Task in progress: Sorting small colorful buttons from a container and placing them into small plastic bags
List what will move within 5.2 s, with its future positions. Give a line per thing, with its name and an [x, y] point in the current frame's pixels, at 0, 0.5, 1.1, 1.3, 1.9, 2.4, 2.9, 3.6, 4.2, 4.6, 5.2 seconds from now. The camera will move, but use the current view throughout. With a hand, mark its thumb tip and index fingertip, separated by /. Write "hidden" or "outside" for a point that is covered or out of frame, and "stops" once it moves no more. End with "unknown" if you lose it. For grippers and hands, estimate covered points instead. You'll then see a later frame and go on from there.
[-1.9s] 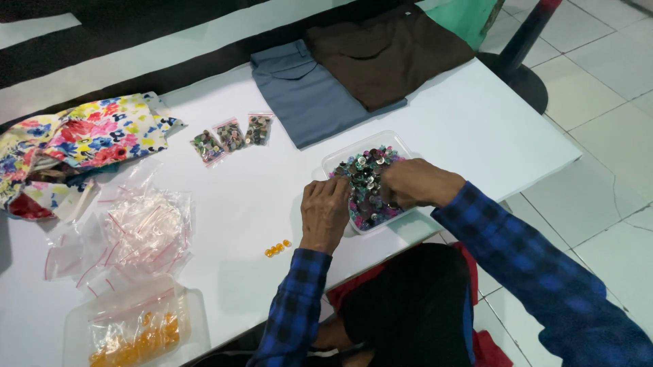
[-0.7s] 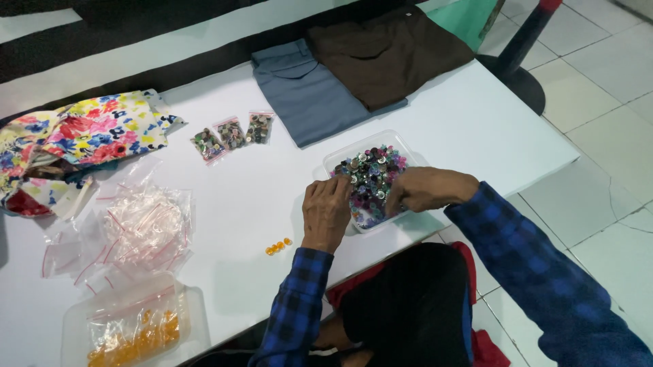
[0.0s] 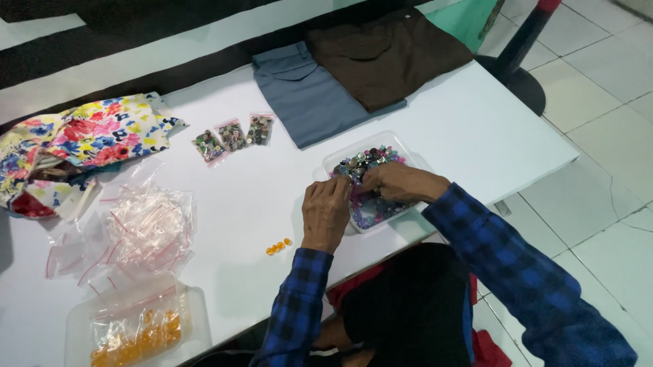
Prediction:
left hand: [350, 186]/[349, 182] [352, 186]/[348, 186] [349, 186]/[347, 186] [349, 187]/[347, 186] [348, 187]/[348, 182] [354, 186]/[353, 184] [277, 267]/[268, 264] [272, 267]/[266, 262] [272, 260]/[267, 253] stops
right hand: [375, 190]/[363, 189] [380, 218]/[365, 234] [381, 188]/[358, 186] [379, 187]/[359, 189] [371, 202]/[370, 195] [362, 187]/[355, 175] [301, 263]/[295, 257] [282, 264]/[282, 247] [279, 259]/[277, 241] [282, 262]/[279, 237] [280, 259]/[280, 244]

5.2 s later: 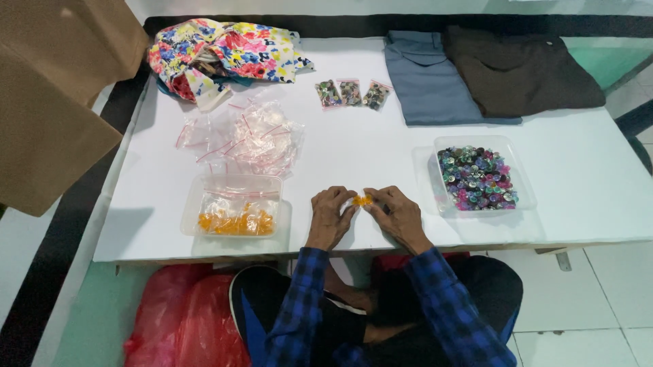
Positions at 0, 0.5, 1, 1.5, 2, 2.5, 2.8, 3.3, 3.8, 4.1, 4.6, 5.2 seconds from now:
left hand: [356, 206]/[356, 196] [357, 207]/[357, 196] [358, 205]/[356, 196] [359, 203]/[356, 192] [358, 204]/[357, 190] [366, 207]/[354, 192] [409, 195]/[408, 185] [460, 183]/[464, 182] [471, 183]/[472, 173] [463, 178]/[469, 174] [460, 178]/[464, 173] [456, 185]/[469, 170]
right hand: [366, 205]/[368, 194] [366, 206]/[364, 195] [369, 199]/[363, 193] [369, 204]/[370, 189] [374, 202]/[370, 187] [379, 200]/[380, 182] [440, 196]/[440, 183] [482, 193]/[484, 187] [478, 178]/[472, 173] [500, 184]/[482, 180] [478, 190]/[470, 187] [473, 187]/[460, 190]

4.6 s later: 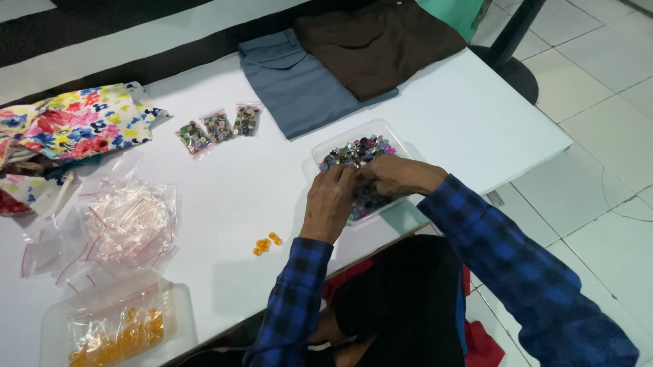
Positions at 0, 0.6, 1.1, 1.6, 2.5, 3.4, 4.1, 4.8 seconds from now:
right hand: [373, 186]/[368, 184] [371, 183]/[363, 187] [386, 173]/[384, 177] [365, 174]/[354, 178] [375, 190]/[371, 196] [367, 183]/[359, 184] [364, 209]/[359, 190] [366, 177]/[361, 168]

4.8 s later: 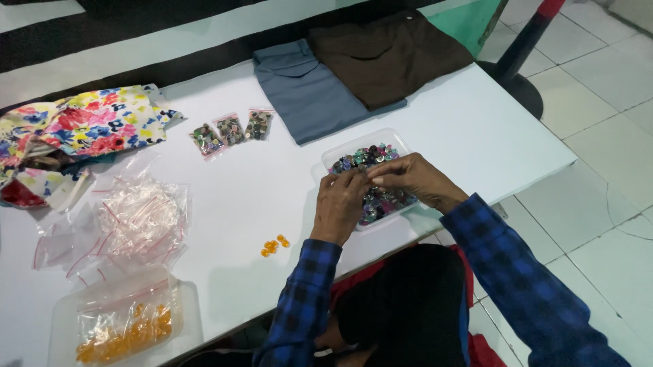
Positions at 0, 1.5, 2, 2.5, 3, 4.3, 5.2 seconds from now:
small clear zip bag: hidden hidden hidden hidden hidden [180, 206] [246, 236]
left hand: [367, 185]/[367, 180] [268, 264]/[259, 252] [272, 254]/[263, 243] [273, 272]/[247, 247] [211, 261]/[179, 243] [206, 251]/[195, 244] [240, 252]/[240, 249]
right hand: [374, 183]/[368, 175] [284, 257]/[285, 232] [281, 250]/[274, 234] [285, 256]/[275, 217] [158, 236]/[148, 229] [196, 190]/[192, 191] [265, 216]/[263, 200]

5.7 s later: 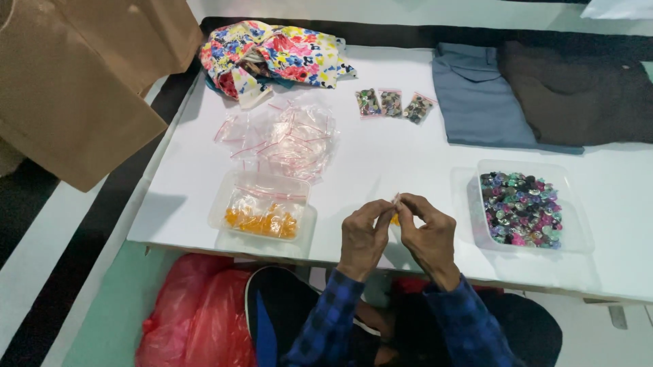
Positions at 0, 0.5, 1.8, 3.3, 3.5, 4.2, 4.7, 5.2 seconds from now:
small clear zip bag: [396, 201] [394, 202] [403, 206] [376, 207] [375, 205] [373, 206] [373, 200] [371, 207]
left hand: [394, 208]/[396, 209] [381, 201]/[384, 201] [398, 218]/[400, 217] [373, 214]/[372, 195] [371, 213]/[370, 193] [372, 213]/[369, 193] [368, 208]/[368, 205] [367, 214]/[366, 203]
right hand: [397, 203]/[395, 197] [407, 211]/[402, 197] [417, 214]/[413, 209] [403, 215]/[397, 211] [408, 212]/[402, 208] [388, 203]/[381, 196] [392, 205]/[383, 189] [398, 219]/[395, 214]

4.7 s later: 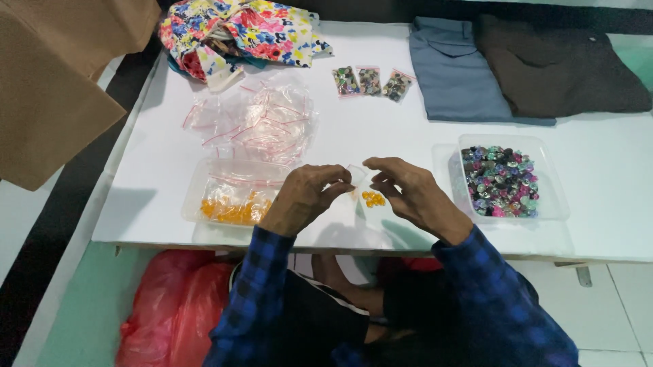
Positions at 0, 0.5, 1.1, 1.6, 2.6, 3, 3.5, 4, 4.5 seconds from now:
small orange buttons: [373, 199] [373, 199] [373, 199] [373, 199] [373, 199] [373, 199] [361, 201] [374, 190] [347, 180]
small clear zip bag: [355, 180] [353, 189] [354, 188] [339, 186] [342, 188] [345, 188] [334, 187] [340, 186] [343, 187]
left hand: [350, 190]/[349, 186] [349, 196]/[347, 185] [354, 196]/[348, 183] [335, 194]/[329, 180] [338, 195]/[335, 183] [343, 196]/[337, 182] [333, 194]/[326, 181] [337, 192]/[331, 180] [345, 196]/[339, 182]
right hand: [375, 185]/[365, 169] [381, 199]/[378, 195] [370, 183]/[361, 174] [381, 197]/[372, 186] [369, 200]/[367, 193] [357, 181]/[357, 172] [364, 203]/[356, 187] [373, 192]/[370, 184] [353, 184]/[340, 168]

